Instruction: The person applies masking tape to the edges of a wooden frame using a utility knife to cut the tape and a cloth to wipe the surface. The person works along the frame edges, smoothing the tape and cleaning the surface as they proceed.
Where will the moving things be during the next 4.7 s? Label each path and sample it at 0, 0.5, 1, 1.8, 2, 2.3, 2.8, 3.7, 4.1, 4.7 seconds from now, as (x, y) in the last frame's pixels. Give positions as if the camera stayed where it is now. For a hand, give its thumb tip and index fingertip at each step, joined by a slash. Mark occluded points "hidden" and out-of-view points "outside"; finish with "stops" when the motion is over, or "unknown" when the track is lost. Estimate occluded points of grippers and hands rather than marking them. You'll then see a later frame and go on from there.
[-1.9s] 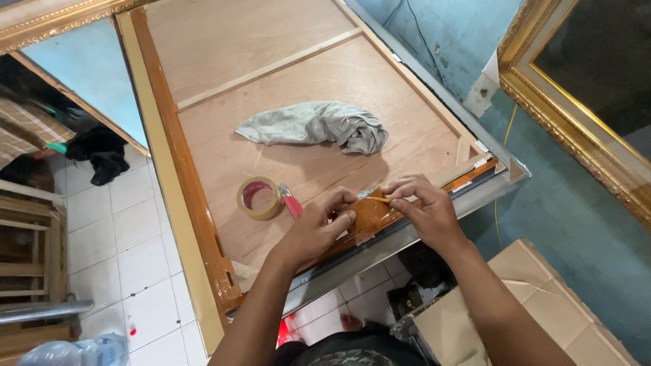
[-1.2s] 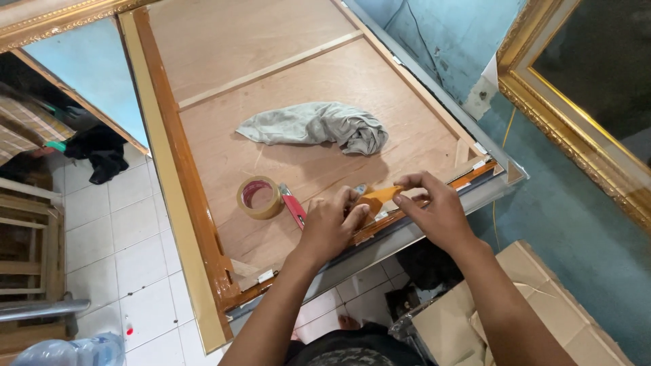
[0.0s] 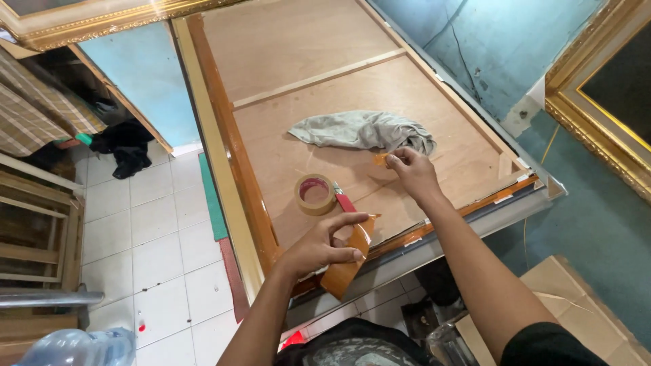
brown tape roll: (346, 249) (306, 227) (317, 222) (325, 218) (323, 217) (326, 218) (327, 217) (325, 245) (330, 219) (368, 208)
red utility knife: (345, 202) (345, 202) (366, 177) (347, 208) (351, 208) (352, 210) (358, 208) (335, 220) stops
torn scrap of brown tape: (381, 161) (379, 190) (379, 189) (378, 186) (378, 186) (378, 186) (378, 186) (385, 183) (385, 183) (405, 179)
left hand: (359, 257)/(366, 215) (321, 237)/(312, 185) (331, 234)/(323, 184) (338, 233)/(335, 185) (336, 235)/(333, 186) (340, 236)/(337, 185) (339, 231)/(335, 181) (345, 244)/(339, 187) (345, 228)/(340, 172) (384, 236)/(348, 197)
right hand: (386, 158)/(386, 156) (381, 190)/(407, 165) (365, 193)/(366, 195) (348, 213)/(359, 210) (355, 213)/(364, 210) (355, 216)/(363, 213) (358, 217)/(355, 201) (390, 186)/(406, 164) (395, 173)/(413, 155) (374, 232)/(370, 181)

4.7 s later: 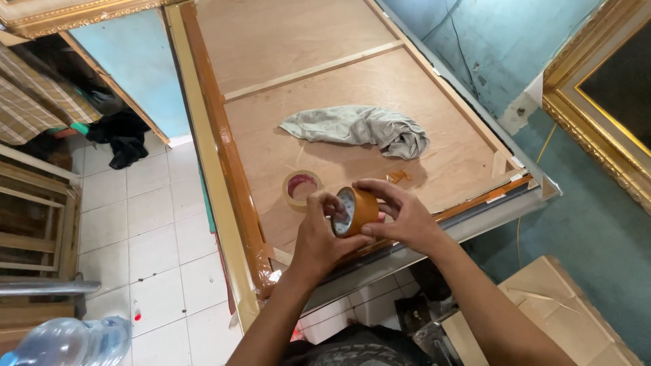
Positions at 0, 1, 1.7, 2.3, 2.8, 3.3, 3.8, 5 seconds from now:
brown tape roll: (355, 211) (362, 206) (370, 200) (372, 204) (390, 232) (421, 240) (434, 249) (416, 243)
left hand: (371, 240)/(335, 200) (387, 228)/(378, 219) (394, 224)/(382, 218) (393, 228)/(381, 221) (402, 248)/(391, 231) (426, 261)/(423, 248) (448, 272)/(439, 265) (433, 266)/(423, 253)
right hand: (359, 237)/(358, 183) (392, 215)/(397, 187) (399, 208)/(406, 169) (411, 213)/(412, 199) (459, 195)/(456, 193) (531, 188)/(531, 187) (540, 191)/(543, 189) (531, 182)/(528, 186)

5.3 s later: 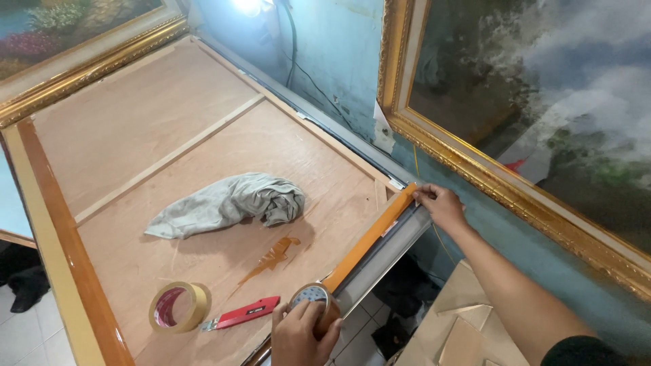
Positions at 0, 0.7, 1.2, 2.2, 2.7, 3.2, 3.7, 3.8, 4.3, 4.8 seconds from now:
brown tape roll: (314, 307) (313, 307) (314, 309) (312, 308) (311, 308) (313, 308) (314, 312) (307, 316) outside outside
left hand: (339, 323)/(325, 314) (339, 323)/(324, 316) (341, 325)/(326, 316) (338, 322)/(321, 316) (339, 322)/(324, 314) (341, 322)/(325, 317) (339, 332)/(312, 333) (337, 349)/(306, 336) outside outside
right hand: (414, 192)/(415, 194) (413, 193)/(415, 195) (415, 194)/(415, 196) (413, 193)/(413, 195) (413, 194)/(426, 186) (422, 210)/(412, 191) (423, 208)/(412, 190) (422, 207)/(412, 191) (428, 218)/(426, 190) outside

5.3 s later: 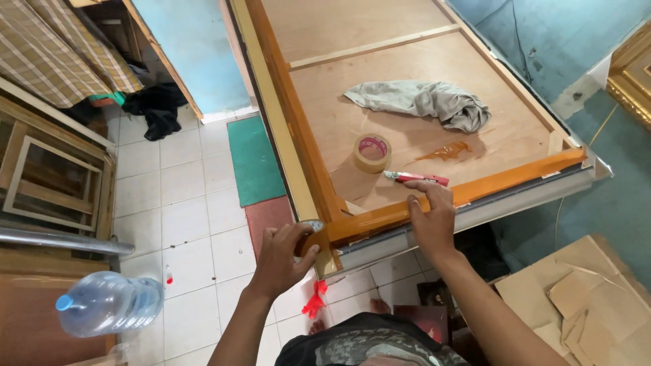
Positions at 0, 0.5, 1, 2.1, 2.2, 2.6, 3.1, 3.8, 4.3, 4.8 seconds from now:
brown tape roll: (310, 238) (310, 240) (311, 246) (308, 236) (309, 237) (306, 236) (302, 239) (305, 235) (271, 228) (349, 172)
red utility knife: (418, 179) (418, 179) (418, 179) (418, 179) (418, 179) (409, 173) (375, 218) (335, 243) (344, 262) (387, 181)
left hand: (319, 250)/(314, 232) (323, 254)/(317, 244) (322, 264)/(318, 255) (321, 254)/(317, 249) (320, 254)/(316, 248) (321, 250)/(310, 249) (320, 249)/(308, 249) (320, 245)/(311, 243) (282, 228)/(275, 230) (360, 191)/(357, 186)
right hand: (412, 198)/(407, 185) (391, 208)/(385, 196) (379, 207)/(373, 195) (336, 241)/(343, 195) (342, 241)/(344, 192) (410, 181)/(418, 170) (362, 229)/(373, 225) (332, 255)/(340, 254) (339, 269)/(349, 267) (395, 190)/(393, 175)

